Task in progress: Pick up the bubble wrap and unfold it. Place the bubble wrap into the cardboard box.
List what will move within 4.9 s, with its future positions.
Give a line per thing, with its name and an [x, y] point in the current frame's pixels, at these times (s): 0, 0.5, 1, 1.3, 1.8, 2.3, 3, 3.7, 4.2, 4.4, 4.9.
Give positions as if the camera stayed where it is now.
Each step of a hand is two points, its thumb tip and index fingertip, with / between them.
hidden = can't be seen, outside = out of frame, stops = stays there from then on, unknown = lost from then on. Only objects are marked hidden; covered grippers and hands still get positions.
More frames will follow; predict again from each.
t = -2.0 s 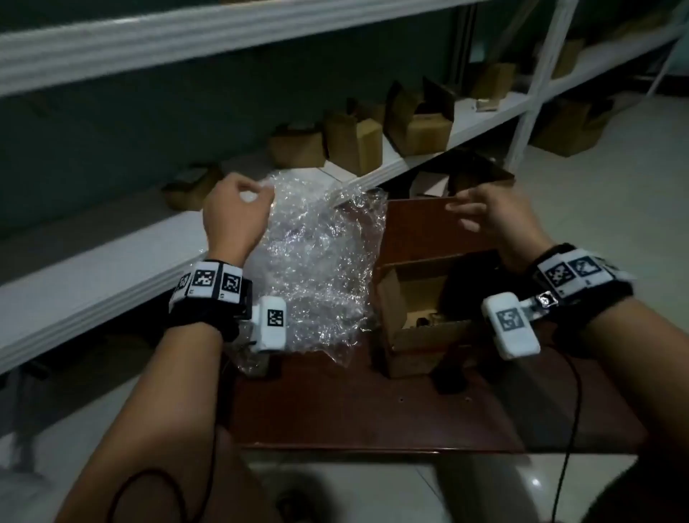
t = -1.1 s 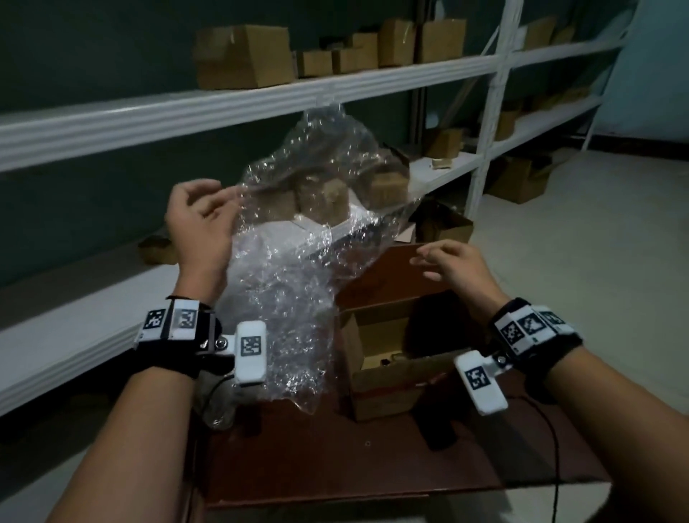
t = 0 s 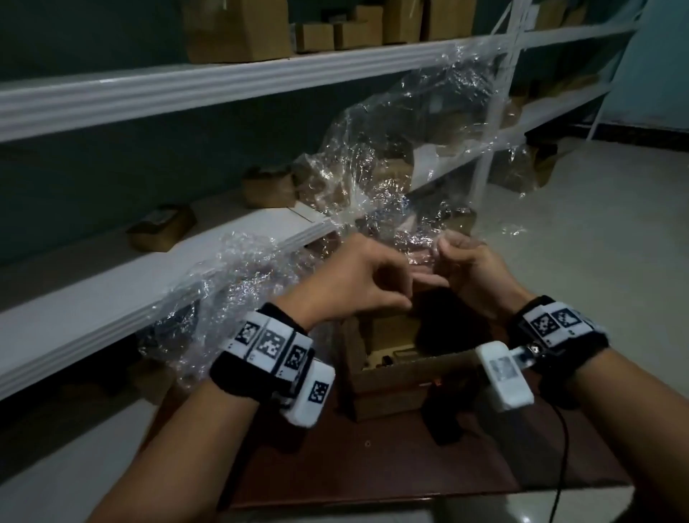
clear bubble wrap sheet: [415, 156] [453, 171] [479, 204] [473, 218] [469, 217] [457, 189] [444, 198] [435, 247] [431, 194] [412, 218] [394, 261]
open cardboard box: [409, 361] [408, 349] [407, 346] [407, 345] [405, 351] [403, 348] [409, 357] [408, 358] [404, 347] stops
left hand: [407, 304]/[405, 288] [348, 364]/[370, 309] [375, 351]/[377, 289] [383, 355]/[369, 286] [385, 347]/[372, 299] [396, 328]/[379, 299] [397, 411]/[380, 302] [408, 394]/[377, 295] [364, 280]/[362, 280] [347, 260]/[336, 262] [361, 305]/[307, 225]
right hand: [435, 244]/[438, 254] [461, 260]/[464, 269] [468, 276]/[472, 290] [466, 280]/[467, 292] [466, 285]/[469, 289] [460, 261]/[466, 265] [456, 283]/[459, 290] [445, 303]/[451, 317] [449, 294]/[432, 308] [478, 271]/[448, 290] [450, 311]/[456, 275]

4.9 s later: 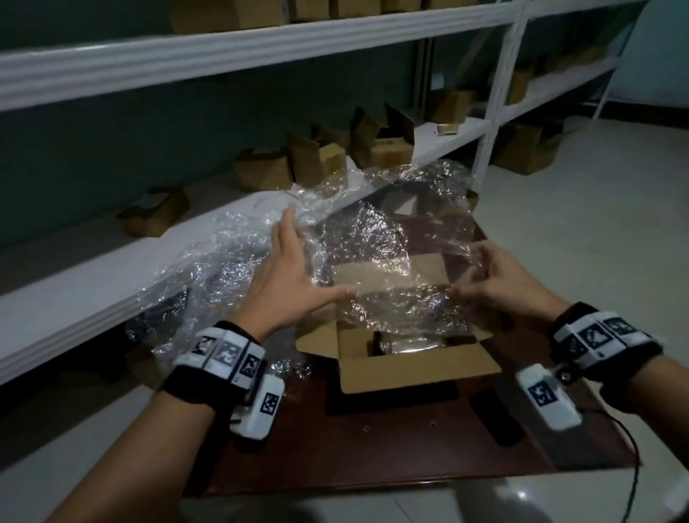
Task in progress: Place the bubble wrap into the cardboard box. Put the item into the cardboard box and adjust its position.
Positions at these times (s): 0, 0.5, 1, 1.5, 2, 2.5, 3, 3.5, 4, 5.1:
clear bubble wrap sheet: [393, 243] [402, 261] [404, 270] [395, 278] [396, 281] [403, 278] [395, 281] [398, 296] [404, 313] [392, 326]
left hand: [358, 289]/[301, 205] [379, 348]/[367, 328] [375, 356]/[379, 324] [370, 352]/[376, 326] [391, 348]/[376, 329] [352, 338]/[383, 326] [352, 334]/[385, 324] [393, 330]/[401, 315] [373, 328]/[377, 305] [389, 324]/[405, 309]
right hand: [450, 294]/[457, 256] [446, 293]/[461, 226] [424, 316]/[419, 308] [412, 332]/[413, 325] [410, 319]/[401, 310] [446, 327]/[426, 309] [443, 315]/[422, 251] [450, 310]/[436, 322] [449, 314]/[435, 321] [425, 323]/[426, 331]

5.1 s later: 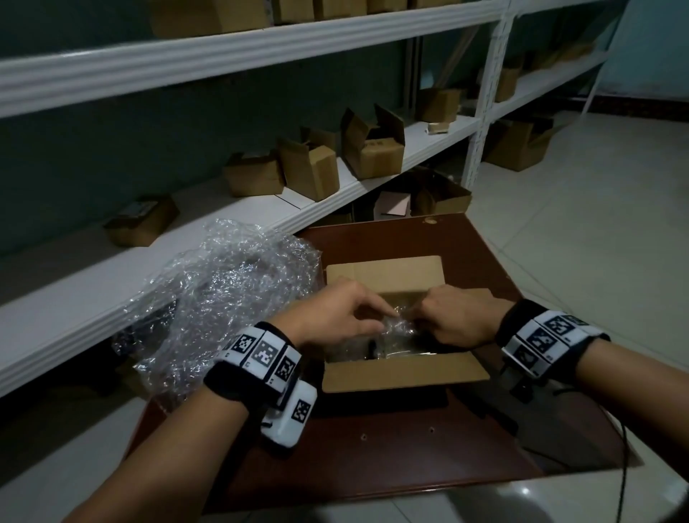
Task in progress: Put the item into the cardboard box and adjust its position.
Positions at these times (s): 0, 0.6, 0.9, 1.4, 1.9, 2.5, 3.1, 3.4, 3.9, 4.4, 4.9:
clear bubble wrap sheet: [388, 331] [402, 326] [399, 326] [400, 325] [392, 322] [402, 324] [398, 325] [394, 323] [390, 325] [366, 335] [386, 323]
left hand: [383, 330]/[400, 314] [395, 334]/[397, 329] [397, 342]/[403, 325] [393, 358]/[397, 330] [392, 356]/[394, 332] [394, 354]/[396, 325] [394, 355]/[394, 324] [387, 351]/[393, 322] [393, 344]/[394, 321] [375, 274]/[365, 300] [353, 334]/[356, 342]
right hand: [421, 326]/[422, 335] [425, 329]/[428, 328] [431, 340]/[433, 336] [423, 329]/[417, 332] [428, 333]/[406, 310] [430, 323]/[423, 319] [423, 347]/[409, 328] [423, 347]/[403, 330] [422, 349]/[403, 331] [423, 348]/[403, 331] [428, 346]/[403, 328]

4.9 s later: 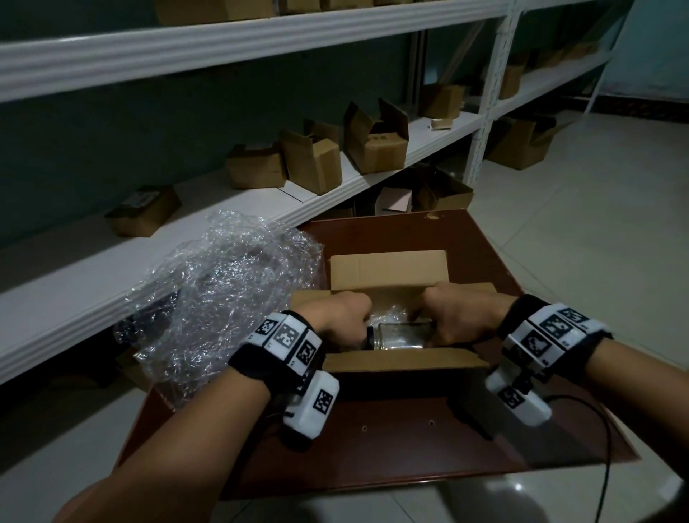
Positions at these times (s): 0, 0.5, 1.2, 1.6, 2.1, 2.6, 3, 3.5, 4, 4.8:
clear bubble wrap sheet: [388, 316] [371, 320] [383, 318] stops
left hand: [354, 327]/[358, 334] [353, 324]/[368, 304] [349, 333]/[356, 333] [352, 337]/[350, 343] [383, 377]/[351, 349] [383, 367]/[359, 345] [413, 356]/[371, 351] [414, 347]/[383, 309] [411, 359]/[366, 324] [409, 355]/[376, 315]
right hand: [429, 340]/[405, 321] [440, 337]/[404, 322] [443, 337]/[404, 322] [434, 340]/[405, 327] [440, 338]/[403, 322] [423, 380]/[413, 340] [432, 388]/[417, 339] [427, 382]/[435, 351] [422, 382]/[438, 354] [419, 384]/[430, 344]

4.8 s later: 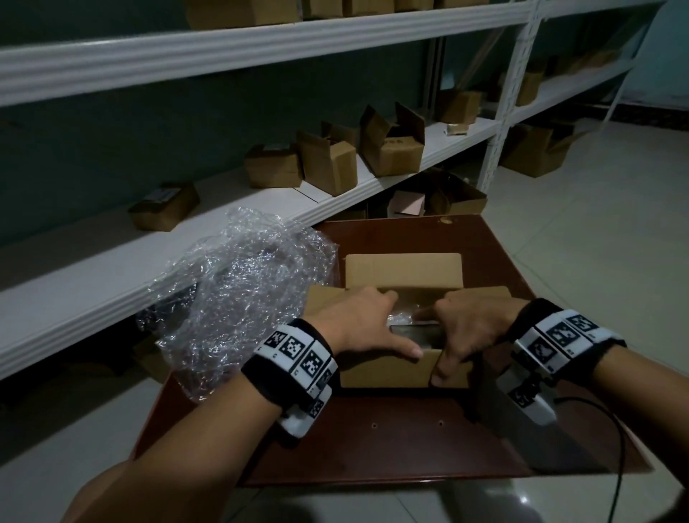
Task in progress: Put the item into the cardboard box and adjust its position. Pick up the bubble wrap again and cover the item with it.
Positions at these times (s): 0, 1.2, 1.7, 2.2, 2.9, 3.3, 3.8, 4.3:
clear bubble wrap sheet: [401, 318] [372, 320] [372, 320] [372, 320] [372, 320] [372, 320] [372, 320] hidden
clear bubble wrap sheet: hidden [268, 296] [277, 278] [318, 175] [239, 90] [250, 116] [373, 273] [412, 303]
left hand: [421, 355]/[388, 314] [248, 308]/[209, 270] [232, 245]/[241, 245] [236, 171]/[241, 161] [136, 153]/[134, 146] [149, 158]/[147, 151] [319, 210]/[326, 201] [368, 233]/[371, 203]
right hand: [430, 383]/[442, 346] [412, 309]/[416, 310] [415, 306]/[416, 309] [415, 302]/[417, 308] [416, 300]/[409, 290] [420, 284]/[409, 284] [504, 195]/[455, 232] [451, 265]/[468, 190]

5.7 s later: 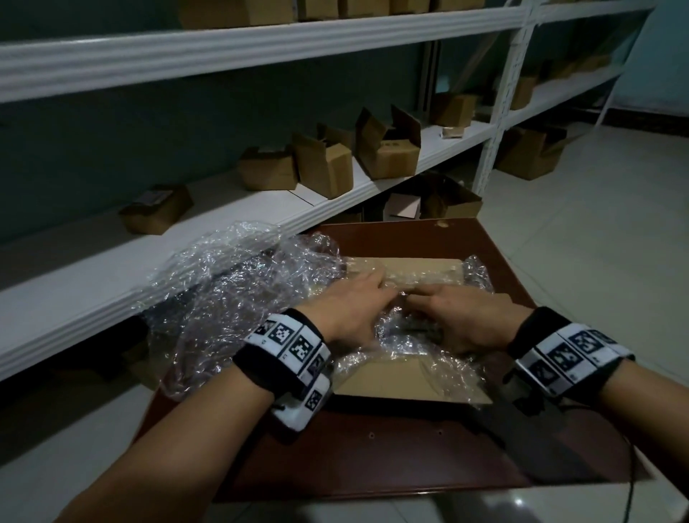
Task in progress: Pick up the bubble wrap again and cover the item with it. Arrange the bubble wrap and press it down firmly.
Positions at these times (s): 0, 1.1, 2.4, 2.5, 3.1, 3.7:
clear bubble wrap sheet: [401, 329] [396, 316] [403, 316] [405, 312] [402, 320] [402, 313]
left hand: [377, 348]/[395, 300] [440, 322]/[416, 359] [393, 360]/[379, 357] [398, 346]/[376, 345] [355, 340]/[362, 357] [355, 335]/[372, 351]
right hand: [431, 338]/[388, 298] [398, 346]/[404, 344] [411, 330]/[443, 343] [411, 320]/[452, 339] [413, 336]/[428, 349] [408, 288]/[414, 284]

